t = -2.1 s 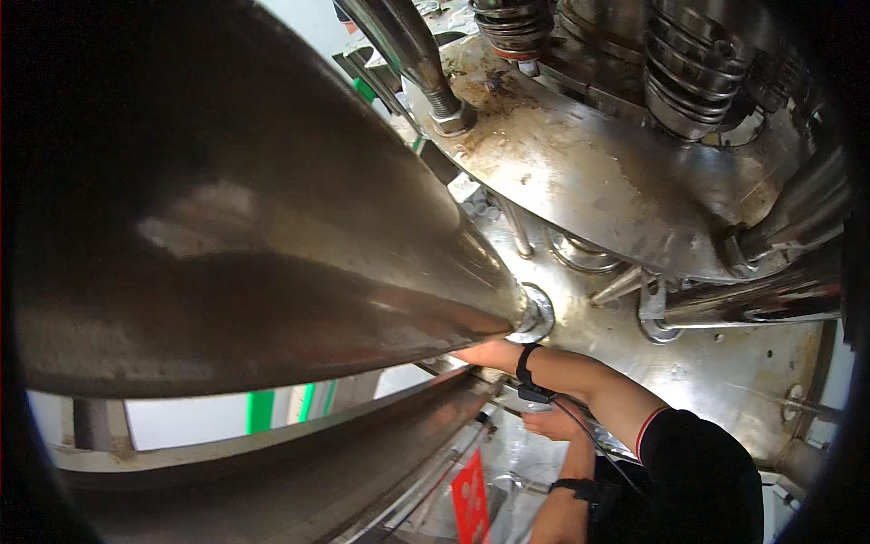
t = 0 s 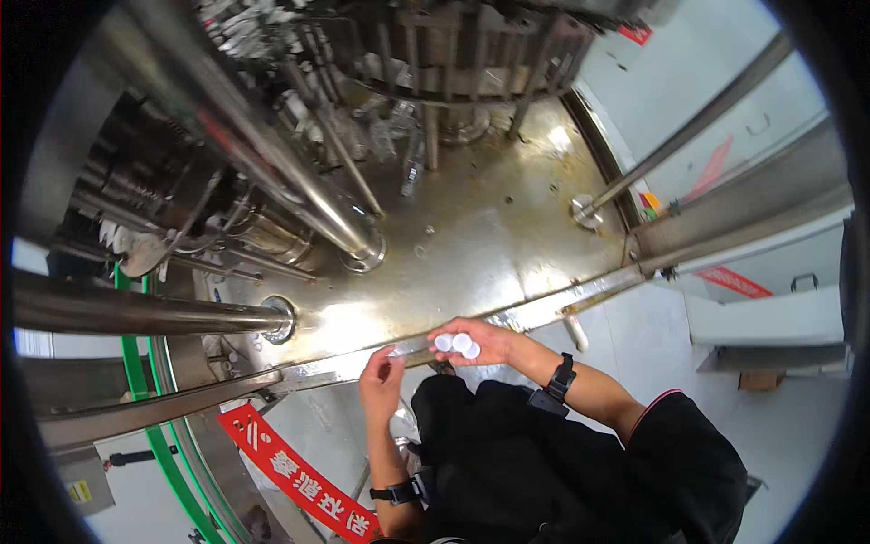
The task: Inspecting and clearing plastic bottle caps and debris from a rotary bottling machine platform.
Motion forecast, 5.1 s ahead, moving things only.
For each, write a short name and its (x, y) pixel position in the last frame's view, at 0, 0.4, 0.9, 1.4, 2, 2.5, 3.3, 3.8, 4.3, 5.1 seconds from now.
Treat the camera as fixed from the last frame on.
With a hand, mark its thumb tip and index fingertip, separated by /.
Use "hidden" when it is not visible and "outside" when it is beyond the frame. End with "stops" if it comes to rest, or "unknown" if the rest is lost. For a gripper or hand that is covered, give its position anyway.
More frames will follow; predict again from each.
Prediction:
white plastic bottle caps: (458, 344) (560, 365) hidden hidden hidden hidden hidden hidden hidden hidden
left hand: (402, 362)/(395, 352) (371, 423)/(359, 411) (404, 426)/(393, 414) (406, 424)/(396, 412) (400, 404)/(391, 393) (365, 333)/(364, 326) (396, 298)/(394, 293) (424, 263)/(425, 256) (363, 333)/(363, 320) (357, 344)/(359, 337)
right hand: (445, 328)/(431, 337) (555, 350)/(548, 350) (530, 377)/(527, 381) (547, 395)/(549, 391) (550, 380)/(546, 372) (553, 377)/(552, 364) (559, 398)/(566, 389) (548, 415)/(558, 408) (541, 395)/(550, 385) (543, 390)/(549, 381)

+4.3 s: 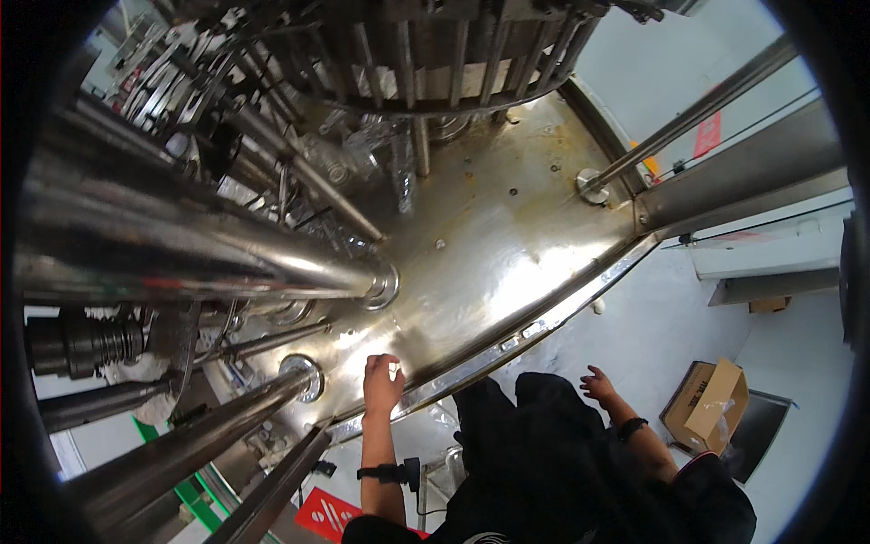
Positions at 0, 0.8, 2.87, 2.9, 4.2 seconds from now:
large clear plastic bag: (551, 350) (551, 350) (637, 345) (648, 348) (772, 309)
left hand: (399, 374)/(395, 362) (400, 392)/(399, 384) (605, 329)/(607, 321) (616, 329)/(618, 321) (774, 298)/(777, 289)
right hand: (581, 379)/(586, 366) (582, 375)/(586, 363) (639, 393)/(638, 390) (647, 395)/(647, 392) (791, 298)/(789, 300)

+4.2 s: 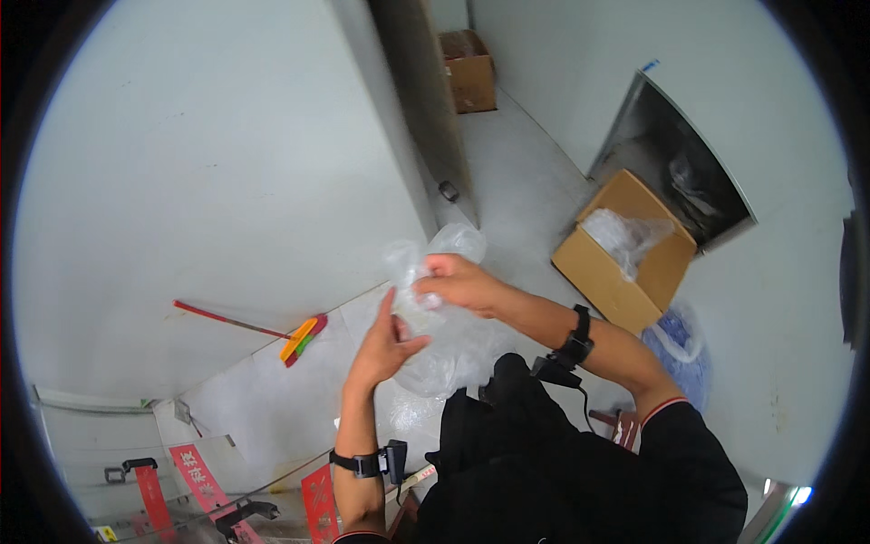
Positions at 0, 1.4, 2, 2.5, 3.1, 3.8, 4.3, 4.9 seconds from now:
large clear plastic bag: (446, 326) (141, 404) (158, 423) (192, 407) (189, 398) (161, 410) (124, 439) (121, 465)
right hand: (413, 287)/(420, 288) (260, 306)/(264, 316) (187, 321)/(194, 312) (170, 327)/(174, 317) (182, 367)/(181, 360) (149, 408)/(147, 410) (134, 398)/(135, 397) (146, 406)/(147, 404)

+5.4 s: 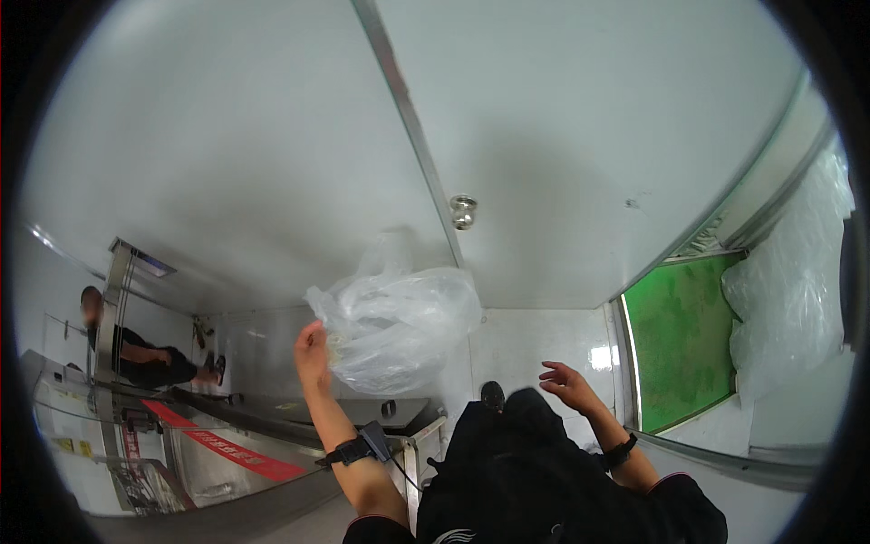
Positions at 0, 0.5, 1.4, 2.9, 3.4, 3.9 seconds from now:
large clear plastic bag: (397, 324) (346, 328) (283, 354) (224, 287) stops
left hand: (325, 329)/(321, 322) (287, 337)/(282, 335) (229, 359)/(220, 357) (235, 280)/(238, 269) (227, 318)/(229, 321) (226, 318)/(224, 319)
right hand: (543, 386)/(544, 365) (465, 302)/(461, 294) (330, 328)/(349, 339) (231, 277)/(237, 284) (229, 284)/(233, 286) (222, 287)/(228, 291)

